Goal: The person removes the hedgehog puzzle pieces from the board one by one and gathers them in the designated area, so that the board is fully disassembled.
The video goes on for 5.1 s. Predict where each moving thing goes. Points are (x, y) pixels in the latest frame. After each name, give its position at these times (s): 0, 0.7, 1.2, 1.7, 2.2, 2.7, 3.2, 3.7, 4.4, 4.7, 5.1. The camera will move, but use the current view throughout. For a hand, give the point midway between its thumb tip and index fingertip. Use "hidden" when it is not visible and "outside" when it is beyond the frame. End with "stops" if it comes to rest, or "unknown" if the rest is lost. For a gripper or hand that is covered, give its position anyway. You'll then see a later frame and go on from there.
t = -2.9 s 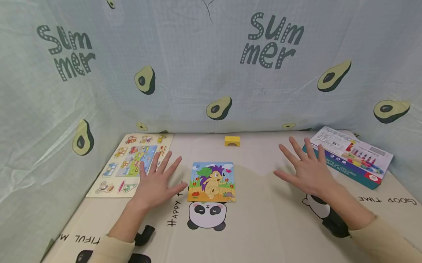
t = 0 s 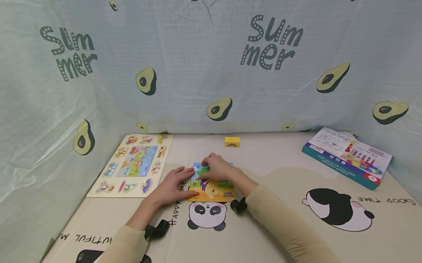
blue and green sky-and-tree corner puzzle piece: (200, 170) (201, 170) (201, 170) (201, 168) (200, 168) (201, 166) (213, 161) (230, 160) (241, 163) stops
right hand: (197, 172) (198, 171) (197, 170) (197, 169) (197, 166) (198, 164) (209, 159) (226, 158) (238, 160) stops

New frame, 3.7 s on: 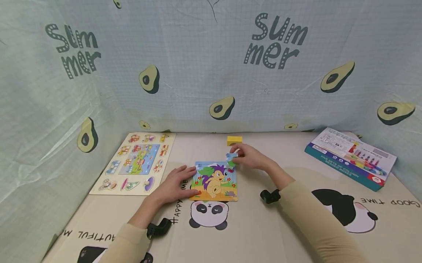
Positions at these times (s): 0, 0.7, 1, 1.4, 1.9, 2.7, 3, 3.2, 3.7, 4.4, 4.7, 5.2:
blue and green sky-and-tree corner puzzle piece: (232, 159) (244, 162) stops
right hand: (228, 157) (240, 160) (241, 161) (240, 162) (237, 157) (221, 156) (213, 157) (209, 159) (206, 164) (210, 169) stops

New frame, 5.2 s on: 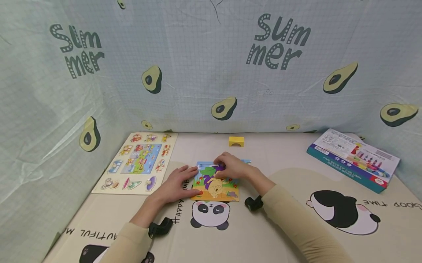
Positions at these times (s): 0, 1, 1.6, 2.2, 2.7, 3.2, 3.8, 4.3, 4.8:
green and purple tree-and-spines edge puzzle piece: (217, 169) (216, 168) (215, 167) (214, 167) (221, 165) (235, 161) (250, 159) (257, 159) (259, 162)
right hand: (211, 170) (212, 168) (211, 166) (211, 165) (217, 163) (232, 160) (246, 157) (253, 156) (257, 159)

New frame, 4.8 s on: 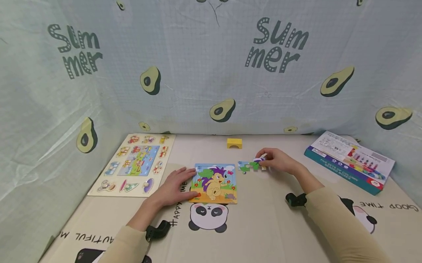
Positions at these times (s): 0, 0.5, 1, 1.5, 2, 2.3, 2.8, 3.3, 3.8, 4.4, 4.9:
right hand: (255, 161) (255, 163) (256, 166) (256, 167) (251, 159) (239, 161) (223, 167) (222, 172) (222, 171) (219, 168) (221, 166)

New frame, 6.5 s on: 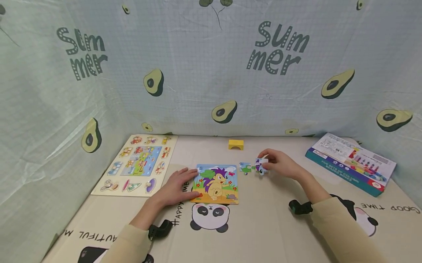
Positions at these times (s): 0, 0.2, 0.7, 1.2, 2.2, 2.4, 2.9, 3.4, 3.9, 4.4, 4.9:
blue sky-and-butterfly corner puzzle piece: (262, 165) (267, 166) (276, 169) stops
right hand: (258, 162) (263, 162) (271, 165) (273, 166) (274, 169) (274, 167) (262, 157) (238, 156) (218, 161) (206, 168) (204, 176)

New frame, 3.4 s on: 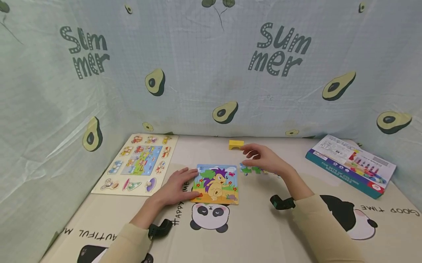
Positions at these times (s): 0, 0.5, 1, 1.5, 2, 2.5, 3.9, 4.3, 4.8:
green puzzle piece with red flower and purple spines: (204, 183) (204, 183) (204, 183) (204, 183) (203, 182) (204, 181) (222, 176) (236, 176) (247, 177)
right hand: (239, 156) (219, 162) (207, 168) (204, 176) (203, 181) (203, 178) (222, 172) (237, 172) (247, 173)

